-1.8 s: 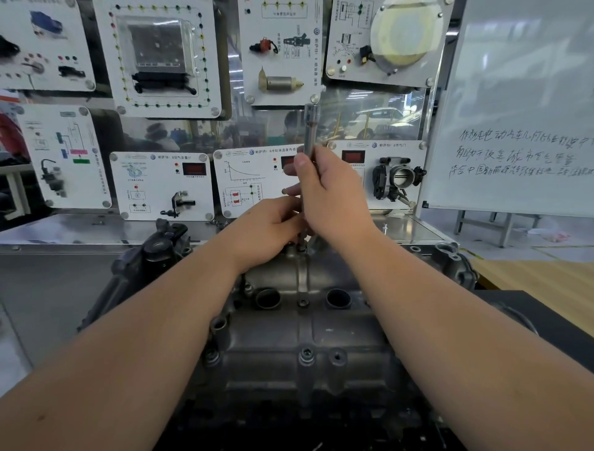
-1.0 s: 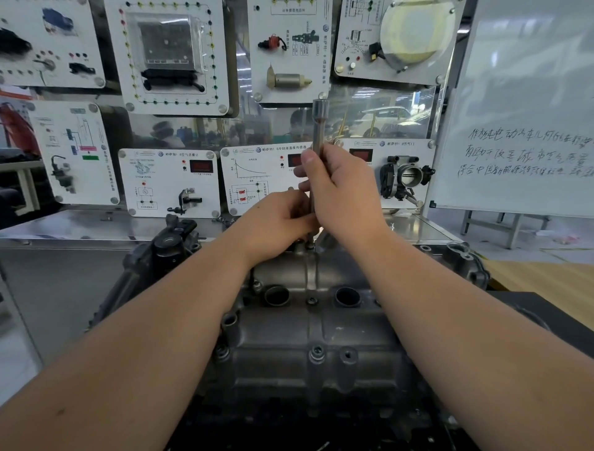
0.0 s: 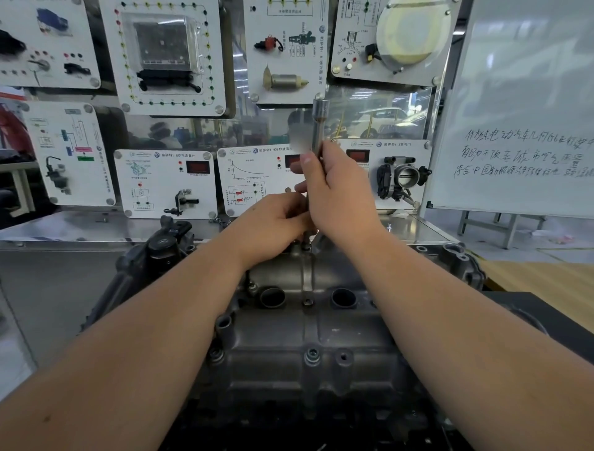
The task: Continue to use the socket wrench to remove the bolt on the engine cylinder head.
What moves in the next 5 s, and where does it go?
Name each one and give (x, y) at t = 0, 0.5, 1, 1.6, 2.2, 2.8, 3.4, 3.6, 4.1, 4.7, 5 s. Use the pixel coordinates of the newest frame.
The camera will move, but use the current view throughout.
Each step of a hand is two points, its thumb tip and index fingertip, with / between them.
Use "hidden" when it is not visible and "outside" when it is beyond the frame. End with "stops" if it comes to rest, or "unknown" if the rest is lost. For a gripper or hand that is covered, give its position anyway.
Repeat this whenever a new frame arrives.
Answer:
left hand: (314, 216)/(312, 225) (320, 216)/(321, 226) (322, 216)/(318, 226) (317, 209)/(316, 223) (316, 214)/(315, 223) (318, 215)/(319, 220) (312, 221)/(310, 220) (320, 219)/(311, 216) (320, 221)/(313, 216) (319, 219)/(313, 218) (312, 218)/(325, 217)
right hand: (307, 153)/(306, 170) (306, 152)/(306, 169) (308, 148)/(303, 168) (308, 153)/(306, 170) (305, 148)/(303, 172) (305, 151)/(306, 157) (292, 150)/(304, 146) (304, 150)/(307, 164) (299, 154)/(304, 159) (303, 153)/(304, 160) (302, 149)/(304, 160)

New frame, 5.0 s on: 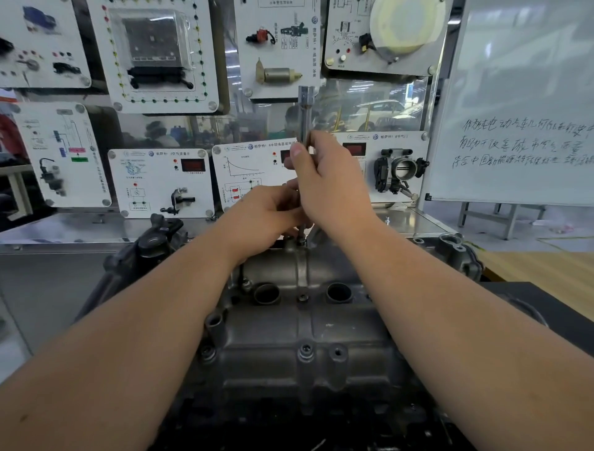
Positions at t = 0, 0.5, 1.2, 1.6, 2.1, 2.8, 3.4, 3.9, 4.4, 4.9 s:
left hand: (306, 213)/(318, 211) (305, 209)/(309, 210) (307, 212)/(309, 215) (309, 214)/(299, 214) (302, 215)/(298, 214) (305, 209)/(310, 214) (308, 209)/(307, 215) (321, 210)/(303, 216) (322, 206)/(307, 211) (318, 210)/(309, 207)

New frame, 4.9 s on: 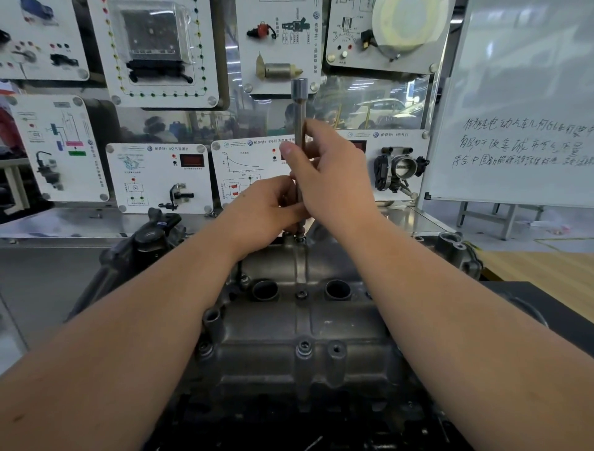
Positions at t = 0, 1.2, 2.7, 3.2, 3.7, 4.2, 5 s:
left hand: (317, 206)/(309, 203) (314, 204)/(307, 208) (303, 208)/(304, 205) (311, 204)/(310, 211) (304, 205)/(309, 207) stops
right hand: (287, 141)/(290, 139) (293, 138)/(298, 153) (286, 138)/(293, 130) (297, 135)/(299, 121) (297, 137)/(294, 128) stops

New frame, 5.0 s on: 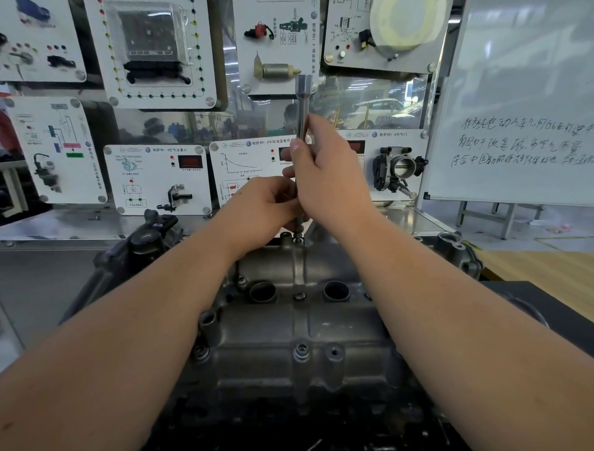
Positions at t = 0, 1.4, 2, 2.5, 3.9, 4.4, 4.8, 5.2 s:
left hand: (300, 204)/(302, 210) (311, 212)/(304, 201) (314, 209)/(307, 204) (317, 209)/(302, 202) (305, 201)/(302, 207) (306, 197)/(311, 207) stops
right hand: (296, 139)/(290, 131) (283, 146)/(284, 135) (290, 143)/(293, 148) (288, 139)/(294, 144) (289, 142)/(304, 113) (295, 142)/(300, 117) (299, 148)/(302, 161) (294, 148)/(304, 166)

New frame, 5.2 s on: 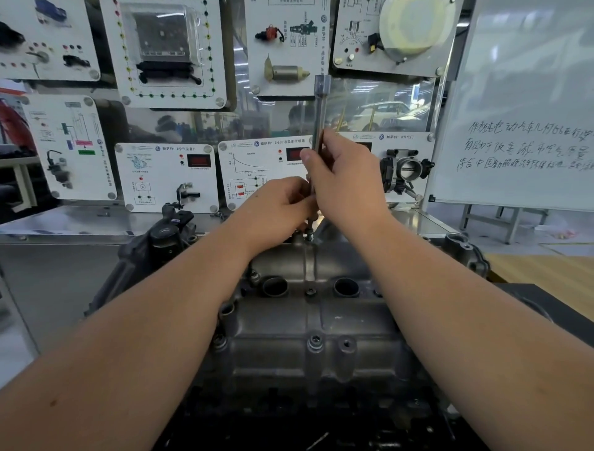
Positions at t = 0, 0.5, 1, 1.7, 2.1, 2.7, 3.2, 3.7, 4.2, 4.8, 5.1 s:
left hand: (317, 196)/(313, 206) (316, 196)/(312, 205) (322, 199)/(316, 202) (314, 196)/(323, 202) (318, 198)/(321, 203) (314, 196)/(324, 201) (314, 192)/(318, 205) (315, 193)/(318, 207) (318, 197)/(320, 205) (321, 195)/(316, 205) (319, 201)/(321, 203)
right hand: (307, 149)/(317, 166) (307, 152)/(314, 165) (305, 152)/(303, 147) (308, 149)/(316, 114) (307, 151)/(302, 138) (308, 150)/(312, 120) (310, 146)/(308, 144) (310, 149)/(306, 148) (303, 151)/(305, 136) (308, 150)/(310, 137) (305, 148)/(316, 132)

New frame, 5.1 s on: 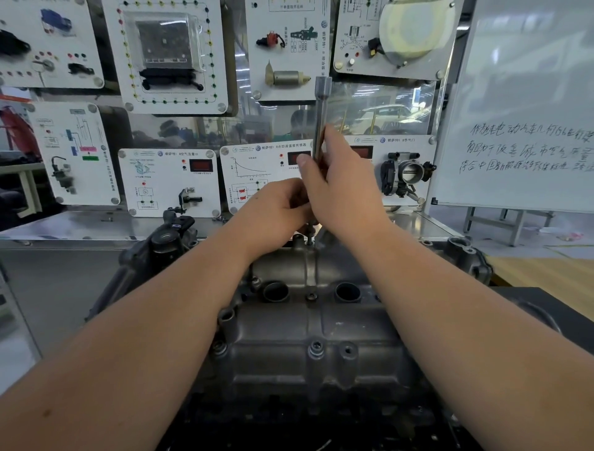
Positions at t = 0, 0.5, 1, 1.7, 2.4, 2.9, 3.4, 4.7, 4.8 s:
right hand: (306, 153)/(316, 137) (304, 155)/(316, 118) (308, 153)/(318, 118) (301, 154)/(302, 150) (310, 153)/(318, 116) (308, 147)/(304, 140) (314, 145)/(318, 121) (301, 150)/(304, 149) (305, 149)/(305, 161)

